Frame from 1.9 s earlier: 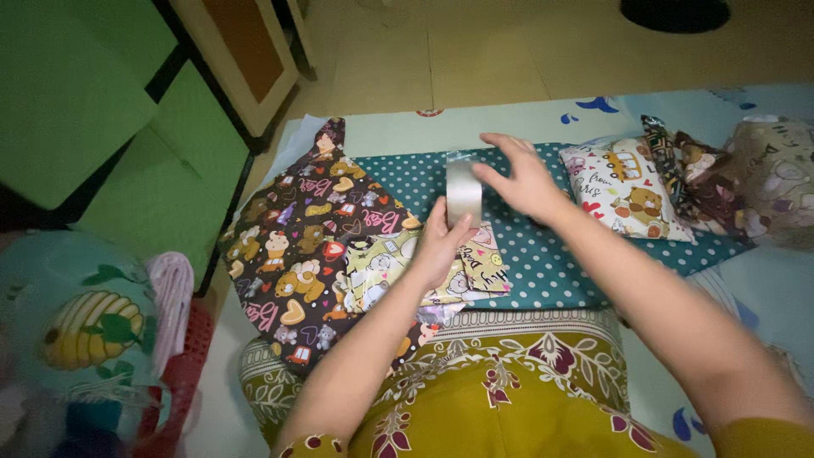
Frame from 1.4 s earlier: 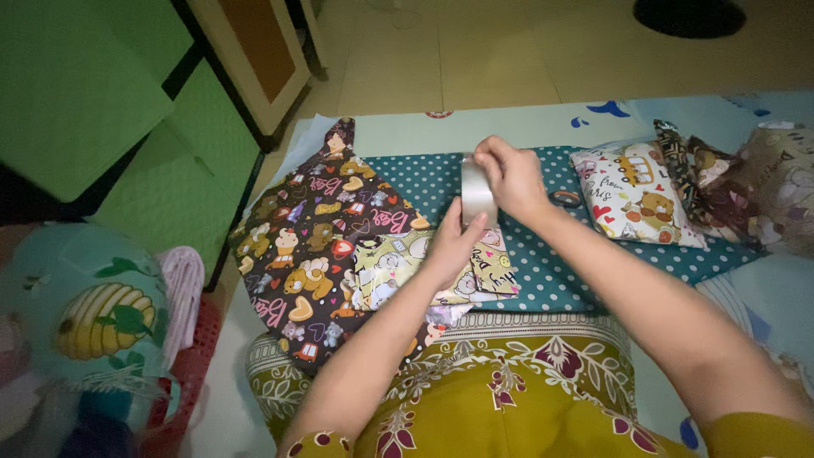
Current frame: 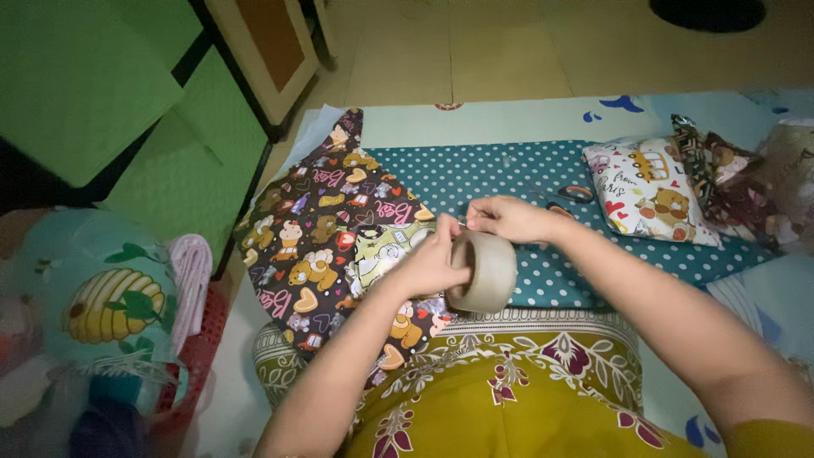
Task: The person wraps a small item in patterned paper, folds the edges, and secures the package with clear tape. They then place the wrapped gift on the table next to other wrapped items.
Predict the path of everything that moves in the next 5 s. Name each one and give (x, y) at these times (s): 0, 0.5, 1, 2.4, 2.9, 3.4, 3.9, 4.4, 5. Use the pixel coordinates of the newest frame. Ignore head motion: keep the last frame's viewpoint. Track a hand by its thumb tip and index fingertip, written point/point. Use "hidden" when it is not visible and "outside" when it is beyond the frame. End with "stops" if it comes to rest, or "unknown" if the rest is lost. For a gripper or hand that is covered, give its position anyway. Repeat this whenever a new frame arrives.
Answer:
roll of clear tape: (483, 271) (489, 258) (460, 250) (463, 267) (464, 264) (464, 261) (474, 276) (490, 300) (476, 294)
yellow patterned paper package: (420, 258) (420, 258) (438, 261) (453, 221) (459, 218) (457, 226) (460, 233) (456, 238) (458, 218)
left hand: (472, 270)/(456, 229) (487, 282)/(481, 261) (450, 235)/(464, 238) (470, 258)/(472, 259) (469, 251)/(471, 246) (460, 230)/(473, 234) (467, 235)/(474, 248) (487, 276)/(490, 270) (464, 254)/(479, 266)
right hand: (470, 225)/(475, 229) (474, 216)/(474, 224) (472, 216)/(470, 214) (483, 195)/(492, 196) (483, 202)/(483, 198) (484, 217)/(475, 215) (473, 226)/(472, 223) (472, 242)/(472, 228) (470, 220)/(473, 210)

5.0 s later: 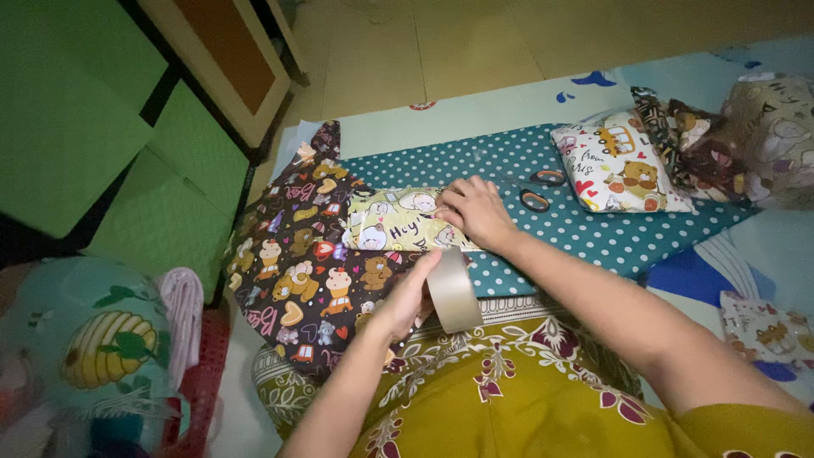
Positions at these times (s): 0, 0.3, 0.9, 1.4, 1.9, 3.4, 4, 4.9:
roll of clear tape: (452, 291) (453, 291) (447, 287) (438, 294) (436, 291) (433, 298) (434, 319) (388, 244)
yellow patterned paper package: (420, 220) (423, 220) (422, 219) (421, 220) (416, 216) (424, 230) (426, 224) (450, 195)
black and orange scissors: (529, 187) (529, 187) (529, 187) (516, 177) (524, 200) (496, 270) (463, 219) (512, 160)
left hand: (433, 254)/(453, 263) (431, 264)/(446, 256) (424, 250)/(439, 254) (415, 256)/(441, 258) (409, 256)/(435, 259) (404, 266)/(431, 257) (412, 276)/(445, 275) (406, 259)/(395, 220)
right hand: (438, 220)/(440, 209) (440, 234)/(443, 208) (436, 232)/(440, 203) (531, 188)/(514, 170) (532, 213)/(517, 191) (495, 273)/(496, 282) (453, 233)/(454, 199) (517, 171)/(519, 170)

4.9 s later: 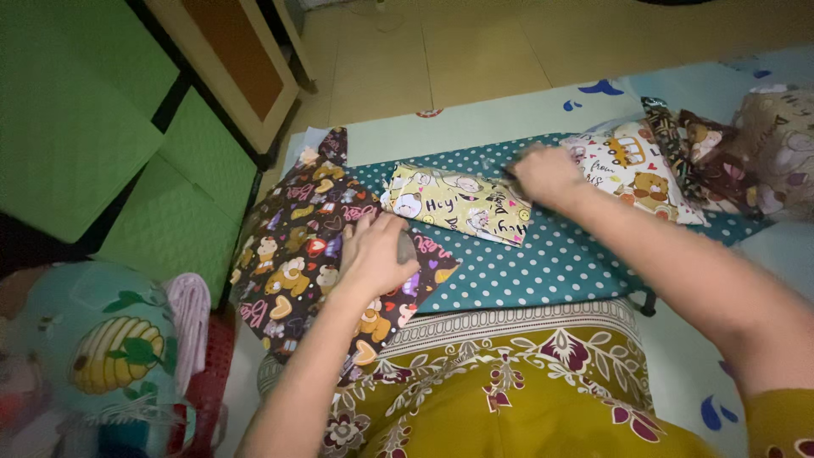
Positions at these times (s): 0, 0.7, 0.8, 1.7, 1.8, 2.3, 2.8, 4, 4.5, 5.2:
roll of clear tape: (394, 252) (378, 251) (376, 252) (375, 259) stops
yellow patterned paper package: (457, 204) (485, 226) (487, 227) (489, 207) (486, 209) (484, 212) (481, 214) (482, 225) (484, 230) (497, 235)
black and orange scissors: (519, 169) (540, 181) (540, 181) hidden hidden hidden hidden hidden hidden hidden
left hand: (412, 267)/(402, 228) (425, 270)/(414, 220) (426, 271)/(417, 223) (464, 166)/(464, 157) (469, 166)/(465, 155) (469, 171)/(462, 157) (467, 171)/(459, 155) (451, 176)/(454, 165) (446, 189)/(458, 173) (437, 173)/(449, 155)
right hand: (524, 179)/(526, 178) (473, 252)/(478, 222) (474, 240)/(477, 218) (496, 166)/(484, 158) (497, 168)/(485, 160) (496, 172)/(488, 155) (509, 147)/(512, 127) (495, 180)/(481, 175) (510, 181)/(502, 179) (507, 154)/(490, 144)

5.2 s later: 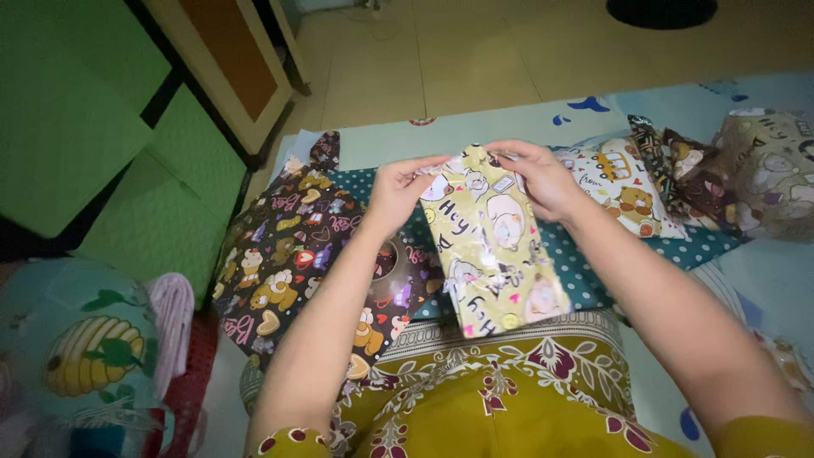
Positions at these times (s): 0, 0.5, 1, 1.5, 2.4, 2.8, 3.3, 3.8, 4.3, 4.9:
yellow patterned paper package: (491, 242) (485, 244) (473, 235) (468, 238) (476, 242) (473, 238) (466, 229) (471, 221) (473, 222) (479, 213)
left hand: (433, 178)/(446, 161) (430, 175)/(440, 175) (428, 179)/(434, 167) (435, 192)/(431, 179) (433, 177)/(434, 168) (435, 183)/(432, 171) (453, 184)/(447, 179) (454, 182)/(446, 171) (456, 170)/(452, 174) (443, 163)/(441, 165)
right hand: (502, 162)/(486, 153) (514, 160)/(499, 168) (492, 174)/(476, 163) (502, 181)/(480, 174) (495, 184)/(476, 172) (491, 172)/(476, 168) (476, 178)/(472, 170) (472, 170)/(471, 165) (489, 148)/(472, 160) (514, 142)/(499, 146)

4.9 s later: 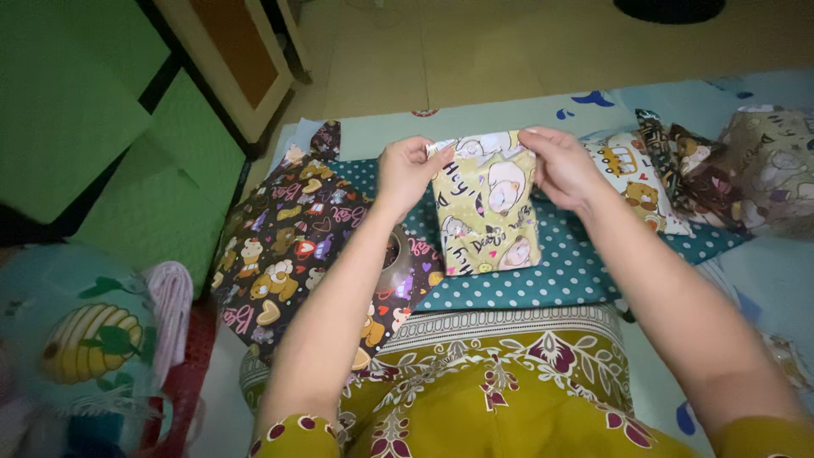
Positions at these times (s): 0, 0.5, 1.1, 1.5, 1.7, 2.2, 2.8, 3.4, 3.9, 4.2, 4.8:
roll of clear tape: (389, 257) (389, 257) (389, 257) (389, 257) (392, 259) (437, 233) (457, 210) (465, 216) (458, 223) (456, 230) (467, 221)
yellow patterned paper package: (485, 204) (500, 221) (494, 241) (489, 253) (487, 254) (498, 257) (469, 266) stops
left hand: (449, 152)/(446, 155) (449, 168)/(451, 170) (419, 249)/(388, 226) (405, 233)/(393, 222) (419, 262)/(392, 243) (438, 220)/(446, 181) (452, 196)/(430, 174) (443, 187)/(454, 198) (446, 193)/(444, 196) (443, 198)/(445, 199) (451, 178)/(449, 182)
right hand: (522, 132)/(506, 135) (499, 164)/(494, 160) (495, 191)/(491, 185) (481, 210)/(481, 202) (478, 212)/(478, 202) (476, 213)/(472, 203) (477, 182)/(468, 175) (488, 208)/(476, 184) (479, 225)/(466, 193) (478, 233)/(466, 199) (478, 225)/(483, 187)

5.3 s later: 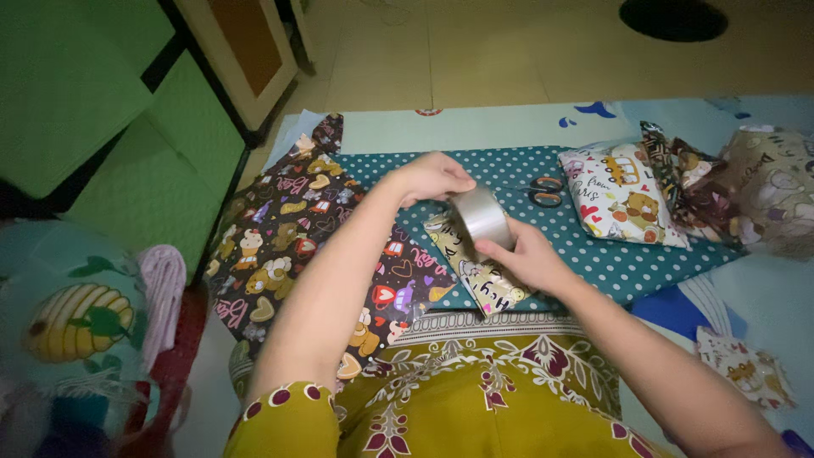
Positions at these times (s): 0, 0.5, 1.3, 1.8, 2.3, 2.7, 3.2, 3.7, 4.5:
roll of clear tape: (480, 223) (486, 216) (519, 243) (518, 248) (526, 252) (515, 237) (506, 233) (494, 224) (493, 222)
yellow patterned paper package: (490, 260) (490, 260) (490, 260) (490, 260) (501, 273) (493, 247) (491, 248) (489, 196) (494, 180)
left hand: (471, 185)/(470, 188) (461, 184)/(462, 189) (466, 215)/(458, 215) (460, 219)/(449, 200) (461, 228)/(464, 214) (452, 196)/(449, 182) (448, 198)/(449, 197) (464, 139)/(464, 135) (487, 164)/(443, 140)
right hand: (478, 247)/(478, 231) (479, 220)/(489, 201) (491, 220)/(487, 214) (483, 218)/(489, 217) (504, 227)/(493, 217) (494, 217)/(487, 199) (486, 217)/(488, 199) (507, 207)/(493, 183) (490, 139)/(495, 136)

